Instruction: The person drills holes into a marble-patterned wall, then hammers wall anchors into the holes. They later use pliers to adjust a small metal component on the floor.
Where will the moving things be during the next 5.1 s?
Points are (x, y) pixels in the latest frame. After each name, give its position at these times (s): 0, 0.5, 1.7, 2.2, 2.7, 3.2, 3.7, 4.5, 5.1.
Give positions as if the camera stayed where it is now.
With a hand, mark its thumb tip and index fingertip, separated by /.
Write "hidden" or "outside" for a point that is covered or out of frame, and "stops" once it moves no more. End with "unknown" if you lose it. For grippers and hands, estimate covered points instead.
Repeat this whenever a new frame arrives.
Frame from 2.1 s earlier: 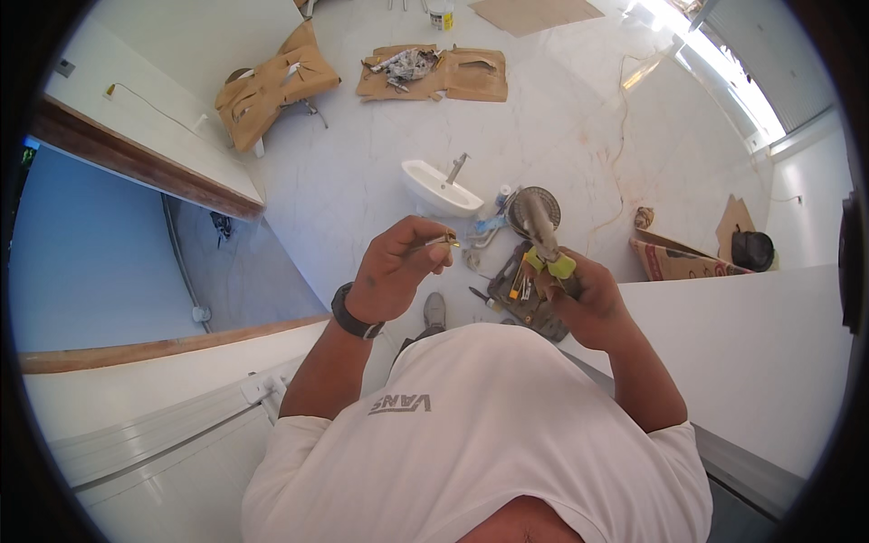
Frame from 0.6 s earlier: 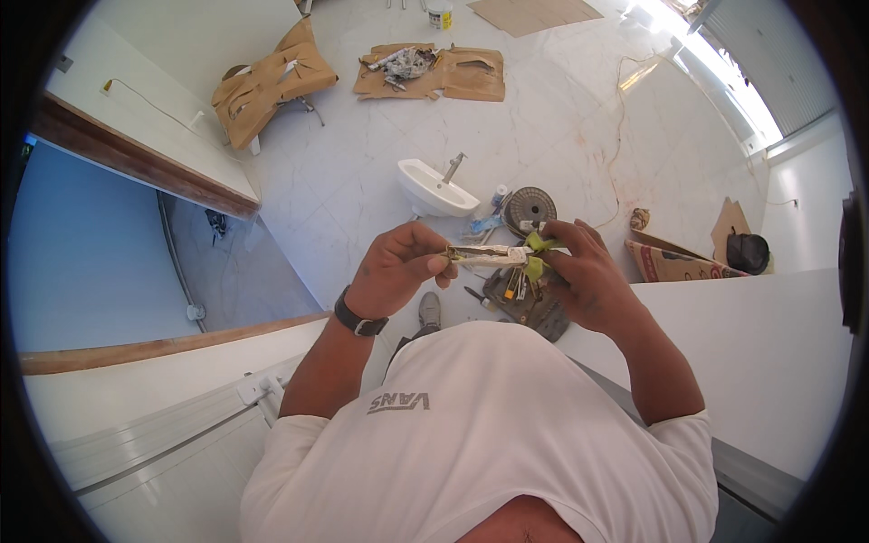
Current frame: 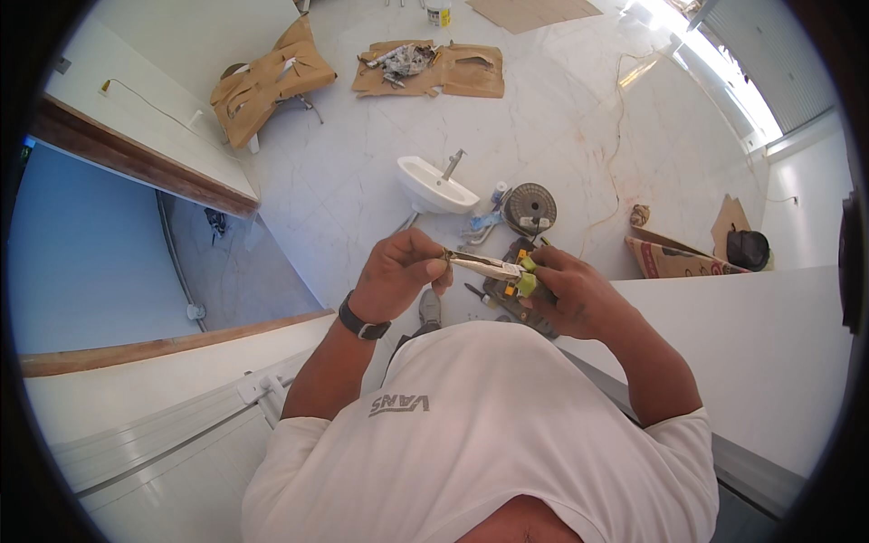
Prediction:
long-nose pliers with green and black handles: (515, 273) (513, 269) (516, 252) (512, 277) (515, 281) (512, 281) (507, 281) stops
small metal anchor bolt: (445, 255) (447, 246) (446, 237) (447, 251) (447, 252) (448, 247) (445, 243) (438, 233) (444, 236)
left hand: (435, 263)/(434, 258) (441, 253)/(443, 244) (425, 241)/(446, 235) (427, 250)/(445, 247) (428, 250)/(445, 247) (441, 262)/(450, 246) (434, 256)/(454, 233) (431, 238)/(447, 225) (433, 243)/(450, 223)
right hand: (526, 301)/(531, 285) (524, 300)/(531, 287) (531, 286)/(528, 263) (527, 314)/(521, 302) (525, 318)/(537, 309) (517, 316)/(540, 314) (512, 312)/(529, 311) (505, 303)/(523, 301) (507, 305)/(532, 311)

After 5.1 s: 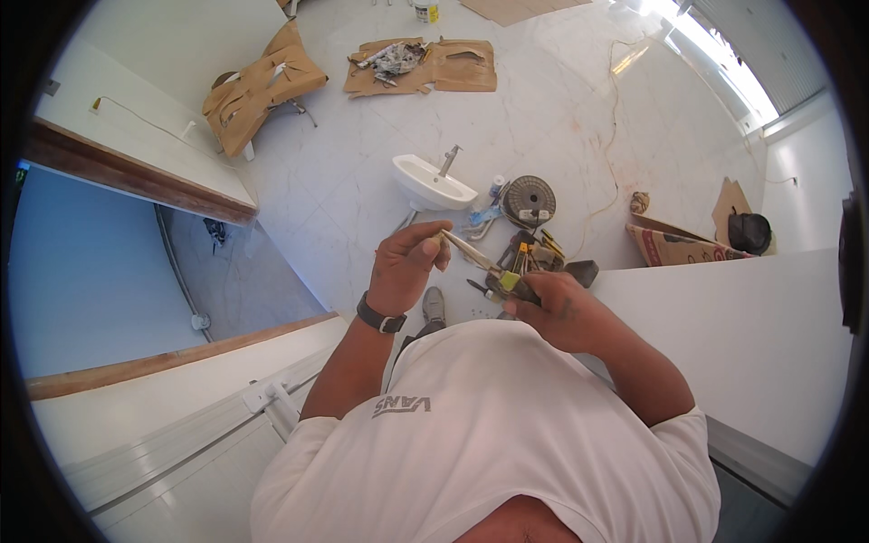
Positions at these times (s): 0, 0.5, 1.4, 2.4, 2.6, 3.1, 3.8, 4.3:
long-nose pliers with green and black handles: (501, 274) (505, 269) (517, 253) (513, 294) (508, 299) (508, 299) hidden hidden
small metal anchor bolt: (440, 236) (439, 235) (431, 222) (475, 311) (478, 312) (525, 291) (577, 412) (541, 419)
left hand: (428, 244)/(446, 223) (426, 238)/(447, 223) (428, 230)/(441, 219) (478, 312)/(479, 312) (479, 313)/(480, 313) (529, 294)/(528, 295) (578, 413)/(571, 410) (544, 421)/(539, 418)
right hand: (507, 303)/(533, 308) (510, 298)/(528, 294) (523, 283)/(537, 275) (519, 312)/(521, 305) (510, 316)/(512, 312) (537, 324)/(539, 323) (581, 426)/(578, 421) (523, 411)/(521, 413)

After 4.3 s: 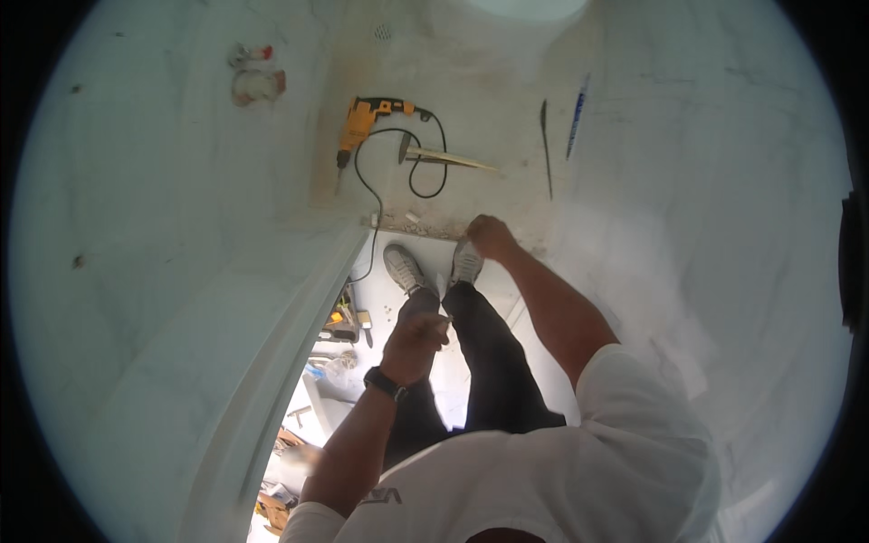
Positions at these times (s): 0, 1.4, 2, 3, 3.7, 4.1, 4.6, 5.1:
small metal anchor bolt: (445, 322) (347, 510) (429, 495) (463, 540) (544, 493) (581, 483) (595, 482) (611, 452)
hammer with pale wooden handle: (440, 156) (449, 347) (348, 465) (406, 537) (483, 531) (556, 518) (619, 475) (650, 438)
left hand: (445, 324)/(447, 319) (352, 515)/(358, 508) (424, 497)/(432, 494) (462, 542)/(461, 538) (543, 494)/(546, 491) (581, 485)/(579, 483) (594, 485)/(590, 484) (611, 455)/(607, 454)
right hand: (469, 243)/(475, 237) (492, 365)/(501, 344) (354, 496)/(349, 484) outside (481, 542)/(474, 541) (550, 527)/(544, 528) (613, 483)/(611, 482) (648, 448)/(646, 445)

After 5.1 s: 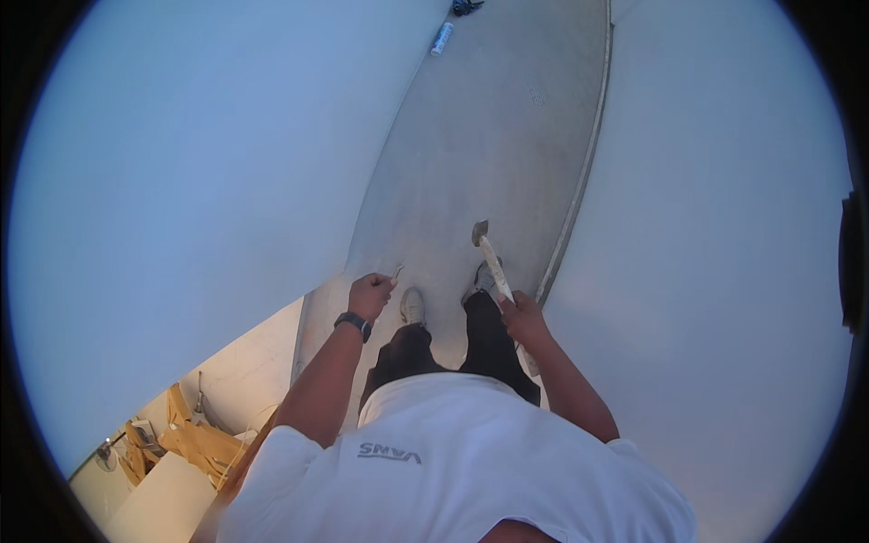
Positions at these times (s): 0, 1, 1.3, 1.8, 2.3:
small metal anchor bolt: (395, 274) (407, 192) stops
hammer with pale wooden handle: (496, 270) (429, 185) stops
left hand: (394, 280)/(391, 282) (408, 195)/(406, 196) stops
right hand: (498, 298)/(501, 305) (434, 195)/(441, 199) stops

